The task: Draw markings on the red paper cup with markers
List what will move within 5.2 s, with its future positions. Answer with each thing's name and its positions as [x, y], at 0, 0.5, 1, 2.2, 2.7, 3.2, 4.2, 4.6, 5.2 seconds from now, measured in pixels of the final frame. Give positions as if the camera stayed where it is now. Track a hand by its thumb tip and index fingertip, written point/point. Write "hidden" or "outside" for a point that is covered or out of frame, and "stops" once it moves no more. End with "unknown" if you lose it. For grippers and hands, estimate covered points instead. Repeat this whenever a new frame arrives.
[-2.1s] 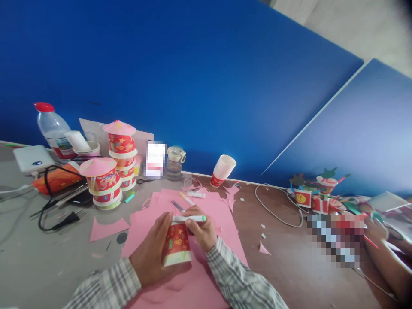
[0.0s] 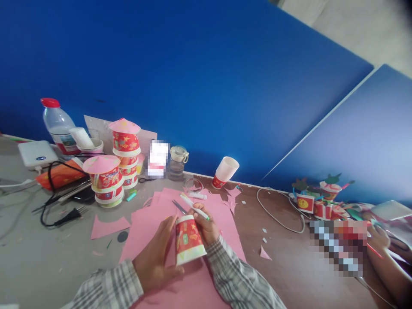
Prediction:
red paper cup: [189, 239] [181, 245] [180, 247] [180, 242] [174, 234] [175, 236] [178, 239] stops
white marker with green end: [195, 208] [195, 214] [193, 214] [196, 212] [203, 211] [200, 242] [204, 241] [205, 244] [203, 246]
left hand: [185, 270]/[174, 218] [185, 272]/[178, 219] [184, 268]/[175, 218] [183, 271]/[171, 214] [184, 251]/[168, 208] [182, 257]/[171, 211] [181, 272]/[173, 213] stops
right hand: [194, 215]/[196, 208] [189, 219]/[188, 213] [187, 221]/[187, 215] [190, 221]/[190, 212] [208, 214]/[201, 206] [211, 246]/[199, 238] [207, 239]/[201, 240] [207, 244]/[200, 245] [204, 246]/[197, 249]

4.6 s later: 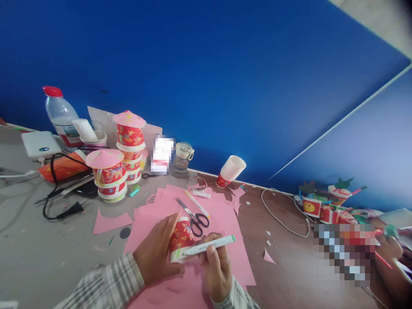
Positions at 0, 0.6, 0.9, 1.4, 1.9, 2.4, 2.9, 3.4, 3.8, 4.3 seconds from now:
white marker with green end: [209, 245] [208, 248] [211, 245] [212, 245] [213, 244] [217, 242] [215, 243] [216, 243] [216, 243] [228, 233]
right hand: [211, 246]/[204, 246] [209, 249]/[202, 250] [213, 244]/[205, 247] [213, 243]/[206, 246] [214, 241]/[208, 245] [217, 240]/[211, 243] [217, 241]/[210, 244] [217, 239]/[212, 242] [217, 238]/[212, 243] [227, 235]/[219, 227]

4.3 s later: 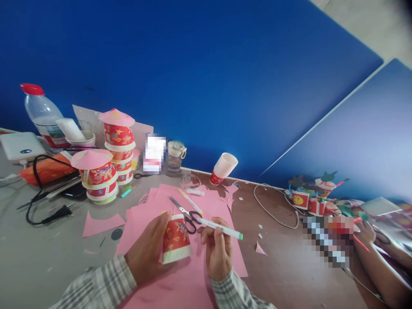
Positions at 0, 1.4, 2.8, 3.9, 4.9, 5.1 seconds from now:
white marker with green end: [220, 228] [210, 247] [208, 244] [209, 238] stops
left hand: [180, 263]/[170, 214] [182, 253]/[169, 211] stops
right hand: [219, 230]/[211, 223] [213, 250]/[200, 241] [212, 238]/[200, 243] [208, 236]/[199, 233] stops

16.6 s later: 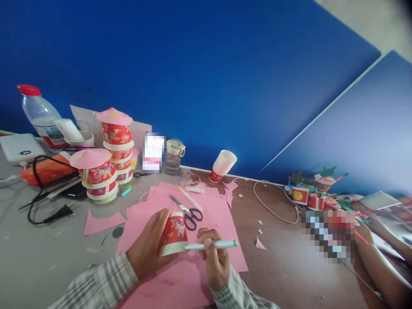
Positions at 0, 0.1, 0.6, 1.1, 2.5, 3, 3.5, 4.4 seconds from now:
red paper cup: [174, 234] [174, 234] [174, 234] [173, 234] [173, 235] [174, 232] [182, 234] [183, 233]
white marker with green end: [211, 245] [210, 245] [210, 241] [207, 244] [213, 237] [206, 223] [209, 225] [198, 273]
yellow marker cap: hidden hidden hidden hidden hidden hidden [148, 209] [161, 221]
left hand: [182, 254]/[171, 209] [182, 254]/[171, 210] [182, 255]/[172, 209] [182, 254]/[172, 209] [181, 254]/[172, 209] [182, 253]/[171, 208] [157, 217]/[152, 198] [158, 218]/[162, 211]
right hand: [210, 238]/[201, 249] [210, 239]/[201, 249] [210, 237]/[199, 239] [205, 239]/[196, 241] [210, 234]/[202, 222] [199, 224]/[203, 209] [201, 224]/[202, 212] [190, 278]/[182, 253]

